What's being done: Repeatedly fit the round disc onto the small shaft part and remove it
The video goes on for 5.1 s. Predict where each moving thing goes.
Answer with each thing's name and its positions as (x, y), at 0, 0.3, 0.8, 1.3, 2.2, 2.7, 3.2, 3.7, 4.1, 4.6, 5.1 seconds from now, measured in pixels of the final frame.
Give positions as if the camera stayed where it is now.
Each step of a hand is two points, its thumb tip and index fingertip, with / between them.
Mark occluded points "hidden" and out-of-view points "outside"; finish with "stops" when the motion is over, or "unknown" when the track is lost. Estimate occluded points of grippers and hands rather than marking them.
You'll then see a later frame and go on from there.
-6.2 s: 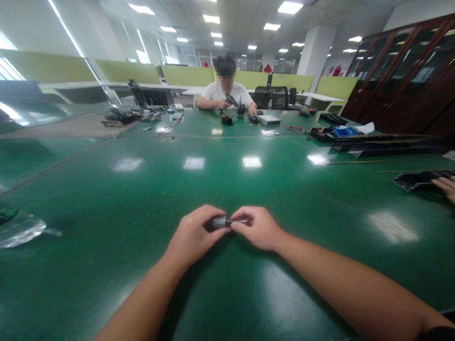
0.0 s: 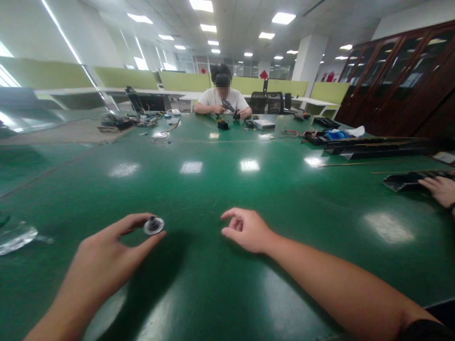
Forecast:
small metal shaft part with round collar: (154, 224) (215, 212) (215, 217) (212, 213) (216, 217) (218, 220) stops
left hand: (162, 229)/(153, 220) (215, 214)/(215, 205) (219, 223)/(220, 210) (220, 220)/(217, 211) (219, 222)/(217, 213) (221, 227)/(224, 216) (223, 231)/(224, 217) (223, 231)/(224, 218) (223, 231)/(224, 217) (222, 230)/(222, 216) (220, 229)/(219, 215)
right hand: (224, 233)/(221, 221) (226, 231)/(222, 210) (226, 232)/(220, 214) (225, 235)/(219, 218) (226, 234)/(222, 217) (226, 229)/(226, 217) (226, 229)/(225, 219) (226, 228)/(224, 222) stops

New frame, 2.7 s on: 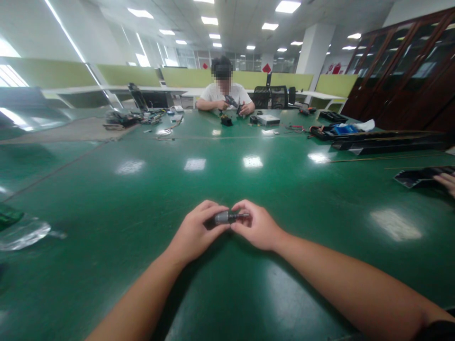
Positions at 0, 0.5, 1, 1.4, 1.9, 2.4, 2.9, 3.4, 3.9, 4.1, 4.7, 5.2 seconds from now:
small metal shaft part with round collar: (225, 217) (226, 219) (226, 219) (226, 219) (225, 218) (223, 218) (221, 217) (220, 216) (217, 213) (217, 214) (217, 213) (202, 202)
left hand: (228, 223)/(230, 212) (229, 227)/(230, 213) (230, 228)/(230, 214) (229, 227)/(230, 213) (229, 226)/(228, 213) (227, 225)/(225, 212) (225, 224)/(224, 211) (223, 223)/(223, 209) (223, 222)/(221, 206) (223, 222)/(221, 206) (222, 221)/(220, 206) (211, 208)/(207, 198)
right hand: (233, 226)/(232, 214) (233, 226)/(231, 216) (233, 225)/(231, 219) (233, 223)/(230, 220) (233, 223)/(230, 221) (233, 222)/(230, 220) (233, 222)/(231, 219) (233, 219)/(233, 218) (234, 217)/(234, 215) (235, 217)/(234, 214) (235, 216)/(235, 214) (239, 209)/(239, 210)

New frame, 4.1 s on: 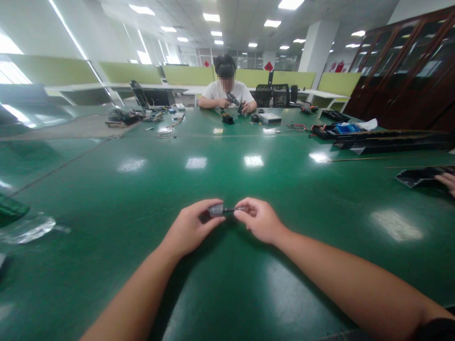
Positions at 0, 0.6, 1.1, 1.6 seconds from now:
small metal shaft part with round collar: (218, 210) (218, 209) (204, 199) (201, 199)
left hand: (224, 218)/(222, 203) (222, 218)/(221, 203) (212, 205)/(208, 195) (211, 207)/(200, 197)

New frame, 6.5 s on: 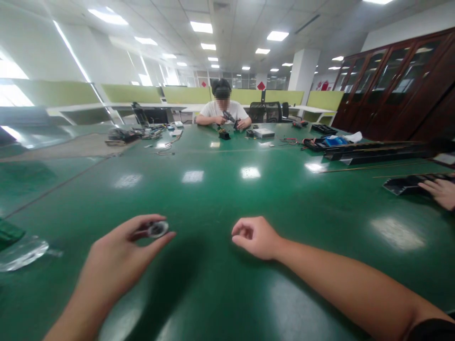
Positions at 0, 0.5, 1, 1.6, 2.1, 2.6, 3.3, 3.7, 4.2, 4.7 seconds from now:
right hand: (235, 239)/(233, 237) (239, 237)/(233, 226) (238, 241)/(232, 234) (238, 240)/(233, 233) (238, 240)/(233, 232) (239, 237)/(234, 227) (239, 236)/(234, 229) (238, 235)/(235, 232) stops

